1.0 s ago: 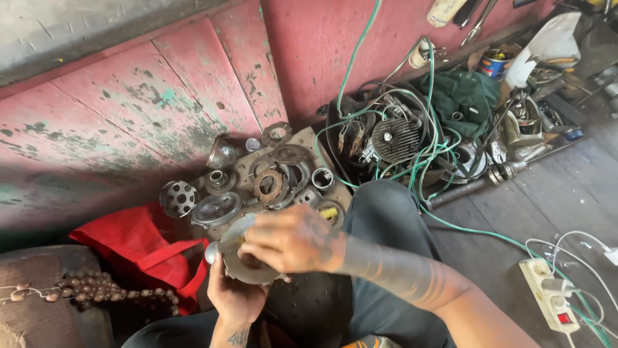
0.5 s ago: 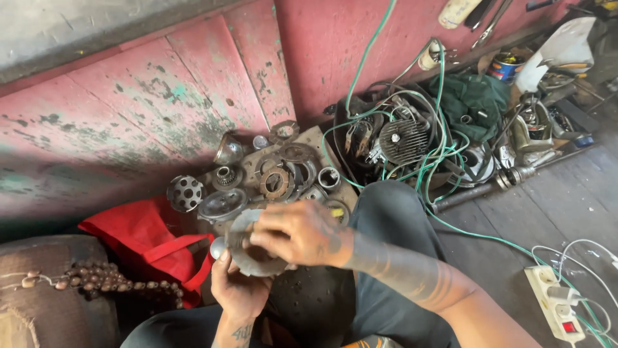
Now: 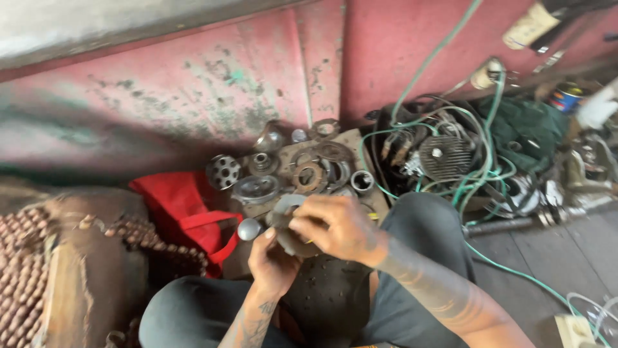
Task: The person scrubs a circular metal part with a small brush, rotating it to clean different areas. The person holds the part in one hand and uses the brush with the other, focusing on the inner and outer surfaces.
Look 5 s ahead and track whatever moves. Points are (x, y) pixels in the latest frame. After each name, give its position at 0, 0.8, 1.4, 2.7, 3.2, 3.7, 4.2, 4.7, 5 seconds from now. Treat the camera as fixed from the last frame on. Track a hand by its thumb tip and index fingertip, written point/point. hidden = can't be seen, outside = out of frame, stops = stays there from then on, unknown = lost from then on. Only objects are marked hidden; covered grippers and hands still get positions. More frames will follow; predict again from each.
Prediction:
small yellow-handled brush: hidden (301, 202) (301, 181) (303, 193) (304, 195) (301, 200) (298, 209) (299, 212) (298, 206)
left hand: (273, 229)/(298, 214) (287, 229)/(307, 195) (292, 232)/(296, 187) (291, 232)/(306, 197) (291, 236)/(301, 189) (295, 238)/(303, 193) (289, 236)/(299, 195) (286, 232)/(302, 203) (291, 233)/(300, 194)
right hand: (295, 215)/(305, 221) (299, 209)/(301, 214) (301, 197)/(307, 201) (302, 208)/(305, 211) (303, 207)/(306, 207) (301, 212)/(305, 214) (291, 214)/(297, 220) (294, 214)/(301, 221) (293, 208)/(299, 217)

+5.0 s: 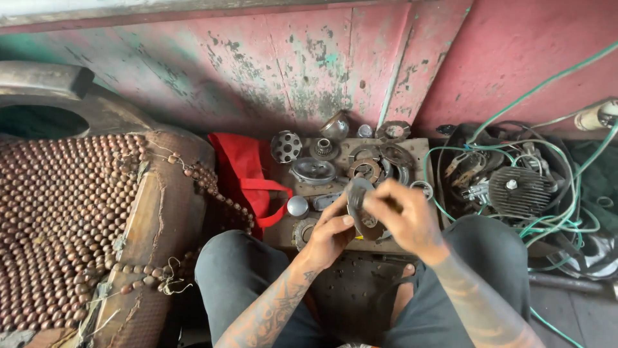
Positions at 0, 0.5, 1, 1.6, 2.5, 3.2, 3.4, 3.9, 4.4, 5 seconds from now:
flat gray metal ring plate: (364, 209) (364, 211) (364, 205) (360, 204) (345, 195) (358, 201) (350, 203) (352, 222) (358, 218) (355, 208)
small yellow-handled brush: (370, 196) (364, 197) (367, 199) (368, 182) (375, 188) (371, 173) (364, 185) (362, 203) (361, 191) (440, 154)
left hand: (354, 220)/(368, 186) (360, 224)/(373, 191) (358, 215)/(365, 176) (352, 212)/(365, 174) (341, 208)/(344, 161) (352, 213)/(358, 170) (341, 213)/(349, 169) (344, 231)/(356, 192) (343, 233)/(358, 198) (324, 204)/(366, 192)
right hand: (365, 197)/(367, 207) (366, 198)/(369, 208) (368, 202)/(369, 205) (368, 194)/(372, 202) (375, 194)/(379, 192) (374, 180)/(374, 186) (366, 192)/(366, 198) (362, 209)/(367, 208) (357, 198)/(360, 207) (429, 157)/(439, 160)

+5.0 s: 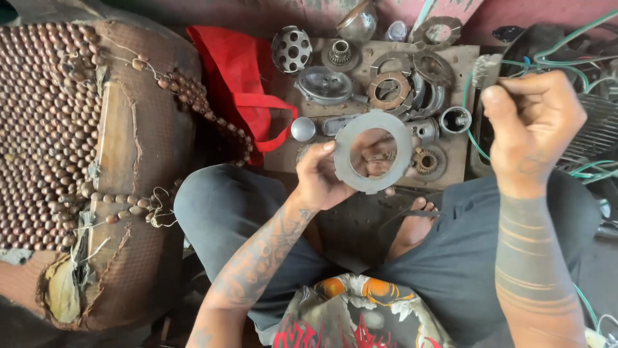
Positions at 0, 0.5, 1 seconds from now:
flat gray metal ring plate: (373, 152) (378, 142) (408, 161)
small yellow-handled brush: (510, 83) (453, 158) (443, 217)
left hand: (333, 145)/(390, 130) (343, 138)/(387, 124) (364, 140)/(426, 141)
right hand: (491, 88)/(504, 92) (440, 157)/(443, 154) (427, 208)/(429, 201)

